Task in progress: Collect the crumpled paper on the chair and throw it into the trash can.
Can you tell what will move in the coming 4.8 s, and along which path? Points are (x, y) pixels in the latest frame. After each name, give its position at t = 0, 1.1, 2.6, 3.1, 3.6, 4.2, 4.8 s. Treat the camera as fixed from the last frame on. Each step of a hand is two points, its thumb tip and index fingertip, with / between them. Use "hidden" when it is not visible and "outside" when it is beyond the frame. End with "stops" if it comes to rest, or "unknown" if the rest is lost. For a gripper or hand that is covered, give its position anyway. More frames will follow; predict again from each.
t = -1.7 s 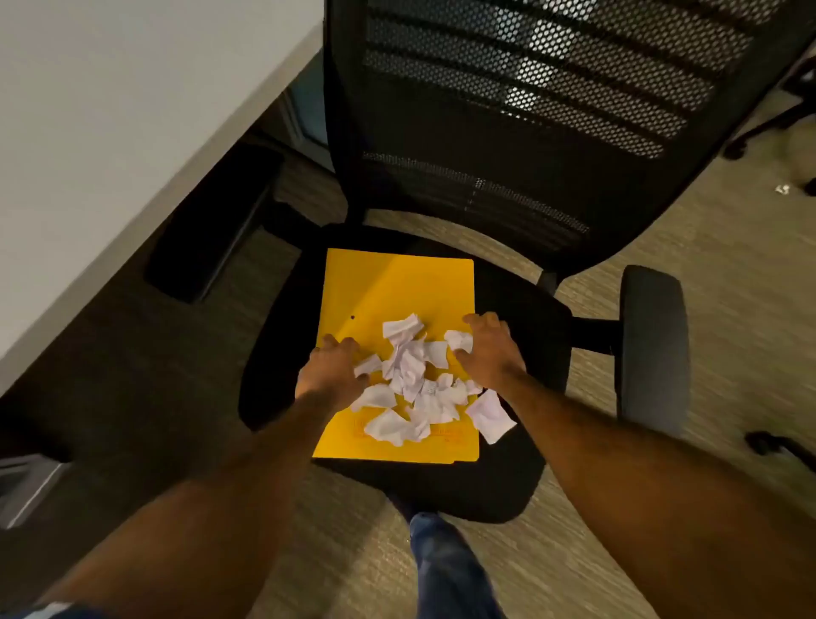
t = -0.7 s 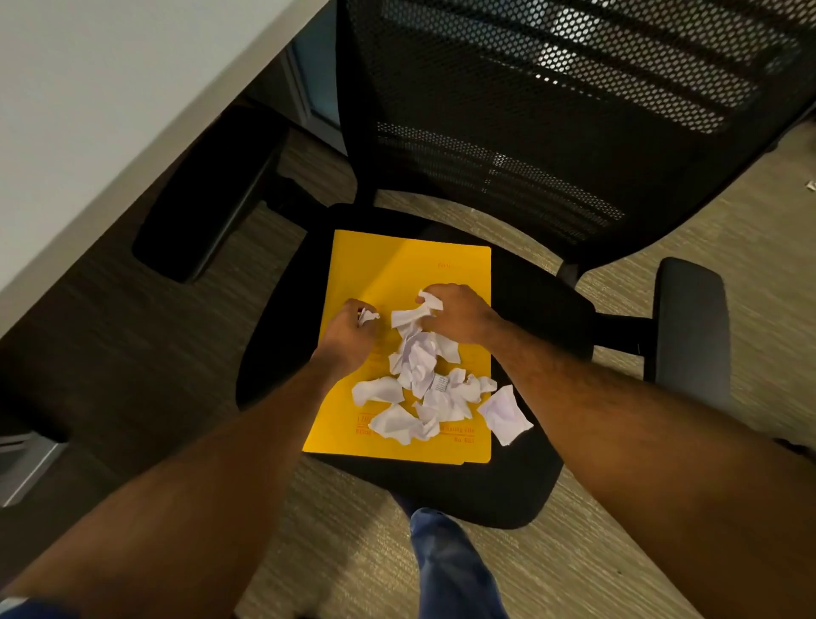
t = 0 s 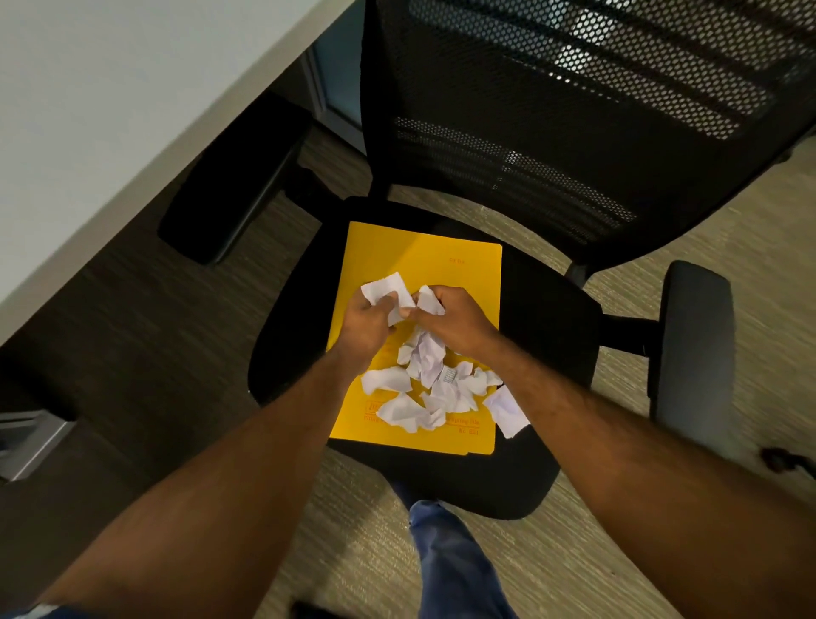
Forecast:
bunch of white paper scraps: (398, 299) (304, 406) (353, 408) (365, 382) (315, 386) (229, 489) (157, 602)
left hand: (393, 294)/(395, 292) (301, 414)/(297, 387) (343, 415)/(349, 401) (348, 404)/(363, 384) (274, 415)/(291, 398) (162, 547)/(178, 531) outside
right hand: (403, 308)/(416, 317) (365, 375)/(373, 372) (400, 407)/(404, 391) (358, 397)/(369, 405) (291, 418)/(292, 416) (178, 533)/(183, 529) outside

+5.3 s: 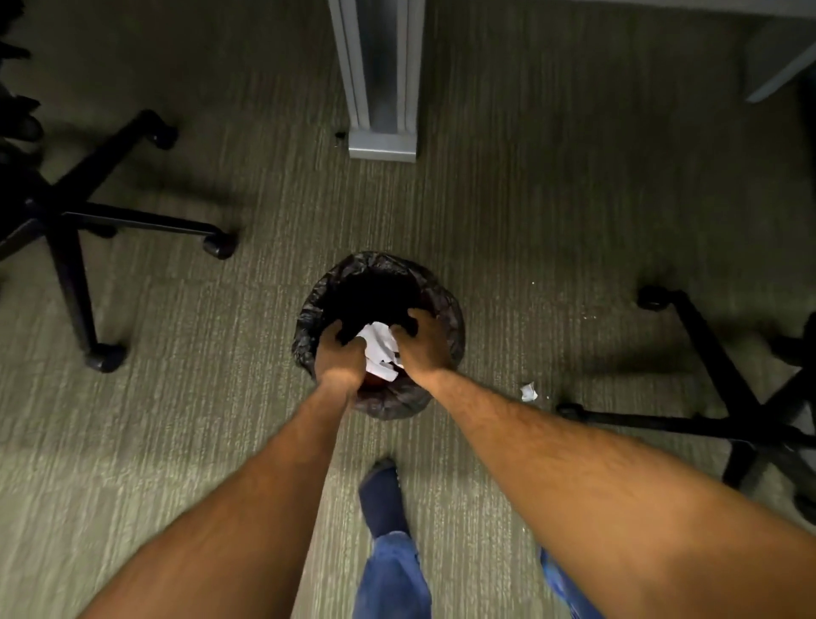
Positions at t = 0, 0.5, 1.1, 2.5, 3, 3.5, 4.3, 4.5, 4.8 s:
bunch of white paper scraps: (380, 351) (396, 357) stops
tiny white paper scrap: (528, 392) (528, 392) (528, 392) hidden (528, 395) (451, 340) hidden hidden hidden
left hand: (359, 345)/(347, 323) (397, 383)/(396, 372) (492, 416)/(500, 419) (496, 405)/(495, 393) (527, 397)/(530, 390) (411, 396)/(419, 386) (441, 437)/(443, 424) (524, 402)/(528, 392) (659, 392)/(675, 383)
right hand: (394, 325)/(404, 314) (473, 399)/(475, 390) (592, 443)/(589, 442) (521, 422)/(527, 395) (532, 400)/(528, 387) (459, 347)/(450, 335) (574, 422)/(574, 416) (637, 415)/(638, 410) (788, 408)/(778, 396)

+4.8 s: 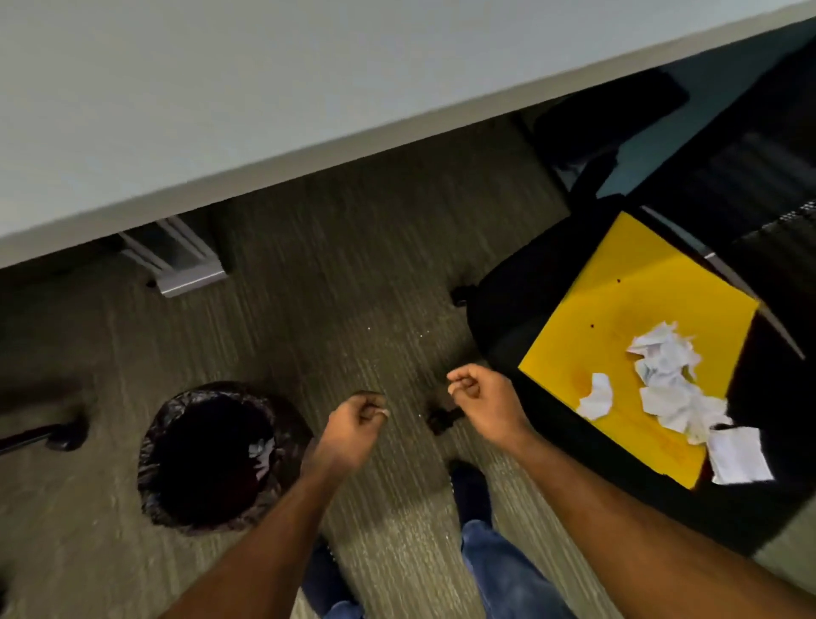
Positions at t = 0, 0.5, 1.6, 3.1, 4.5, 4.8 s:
crumpled white paper wad: (660, 354) (660, 354) (593, 332) (497, 315) (250, 449) (250, 449)
left hand: (383, 417)/(386, 407) (596, 397)/(580, 350) (593, 353)/(593, 295) (487, 317)/(483, 319) (165, 493)/(142, 469) (197, 488)/(183, 468)
right hand: (454, 390)/(448, 384) (603, 352)/(608, 325) (626, 337)/(644, 288) (533, 309)/(532, 294) (198, 480)/(202, 432) (255, 466)/(257, 423)

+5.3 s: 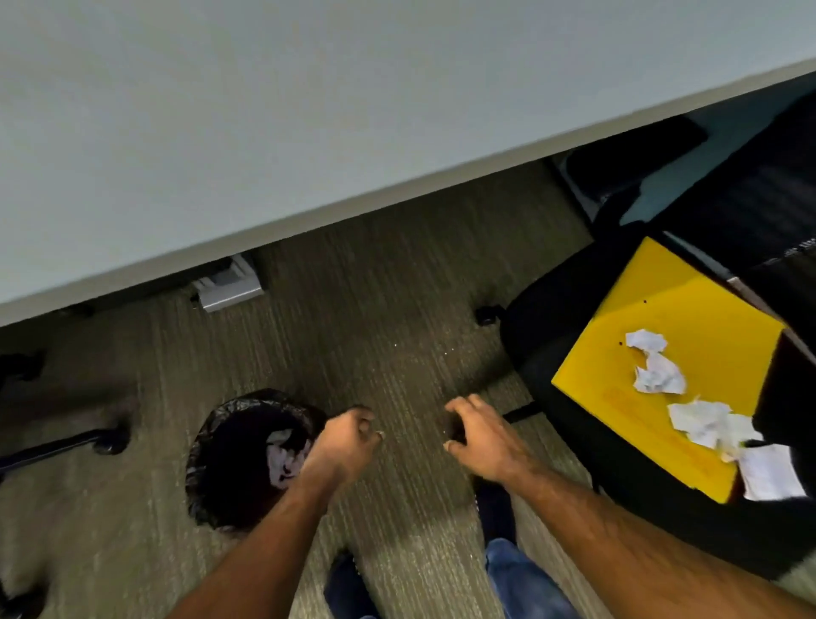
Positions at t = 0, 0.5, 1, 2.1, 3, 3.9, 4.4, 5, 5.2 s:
crumpled white paper wad: (655, 365) (655, 365) (662, 368) (598, 351) (294, 426) hidden hidden hidden hidden
left hand: (379, 434)/(370, 417) (559, 384)/(547, 349) (645, 399)/(656, 332) (595, 364)/(592, 354) (297, 443)/(295, 442) (262, 469)/(260, 446) (386, 425)/(384, 406) (543, 424)/(560, 383) (607, 418)/(626, 378)
right hand: (443, 442)/(445, 407) (613, 371)/(624, 336) (673, 400)/(679, 339) (600, 361)/(605, 362) (298, 433)/(303, 436) (320, 478)/(327, 428) (464, 449)/(470, 407) (609, 436)/(613, 388) (666, 441)/(681, 387)

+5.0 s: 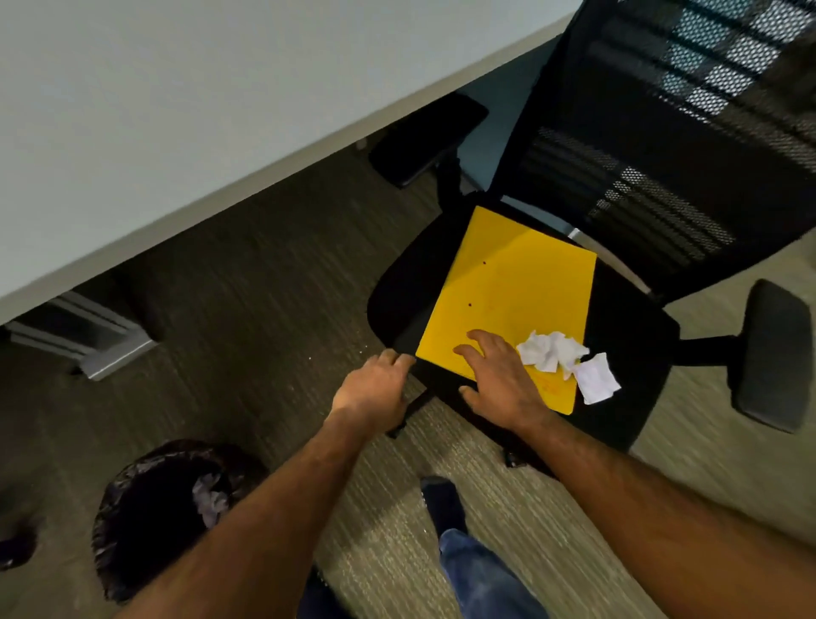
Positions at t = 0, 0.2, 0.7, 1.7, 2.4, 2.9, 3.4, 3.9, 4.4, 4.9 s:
crumpled white paper wad: (552, 352) (552, 352) (560, 353) (546, 334) (426, 349) (266, 425) (135, 519) (136, 547) hidden hidden
left hand: (402, 396)/(411, 355) (451, 375)/(461, 335) (542, 374)/(546, 325) (543, 337)/(542, 322) (423, 356)/(423, 341) (268, 433)/(265, 418) (141, 525)/(135, 515) (122, 556)/(118, 534) (217, 483)/(218, 466) (335, 405)/(344, 386)
right hand: (462, 388)/(458, 346) (506, 378)/(510, 330) (561, 385)/(571, 333) (549, 341)/(549, 320) (431, 357)/(431, 337) (279, 431)/(271, 411) (148, 528)/(144, 504) (183, 518)/(179, 488) (268, 461)/(267, 454) (415, 392)/(414, 388)

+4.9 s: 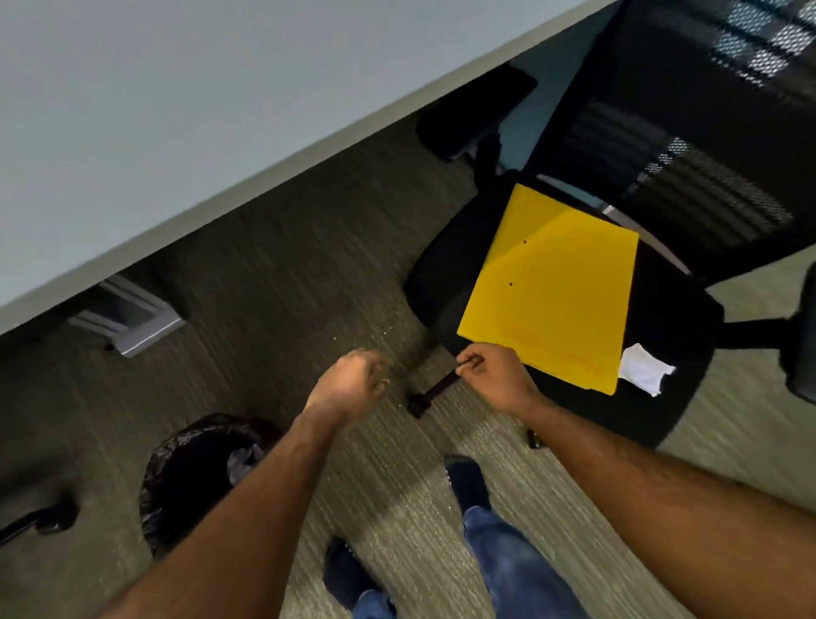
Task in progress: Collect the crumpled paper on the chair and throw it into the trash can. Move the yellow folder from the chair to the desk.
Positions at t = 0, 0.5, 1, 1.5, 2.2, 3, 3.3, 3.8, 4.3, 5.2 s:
flat white paper pieces: (645, 369) (645, 369) (623, 367) (586, 346) (375, 385) (198, 489) (177, 510) (187, 512) hidden hidden
left hand: (383, 382)/(390, 363) (501, 351)/(506, 339) (516, 354)/(521, 343) (490, 352)/(495, 339) (369, 386)/(363, 372) (183, 506)/(177, 497) (159, 531)/(148, 523) (164, 538)/(153, 529) (199, 511)/(195, 499) (379, 393)/(380, 377)
right hand: (460, 371)/(459, 367) (595, 367)/(598, 338) (630, 378)/(628, 344) (590, 335)/(590, 319) (377, 372)/(378, 352) (213, 473)/(213, 464) (199, 482)/(200, 472) (212, 497)/(221, 478) (256, 468)/(262, 456) (445, 376)/(441, 369)

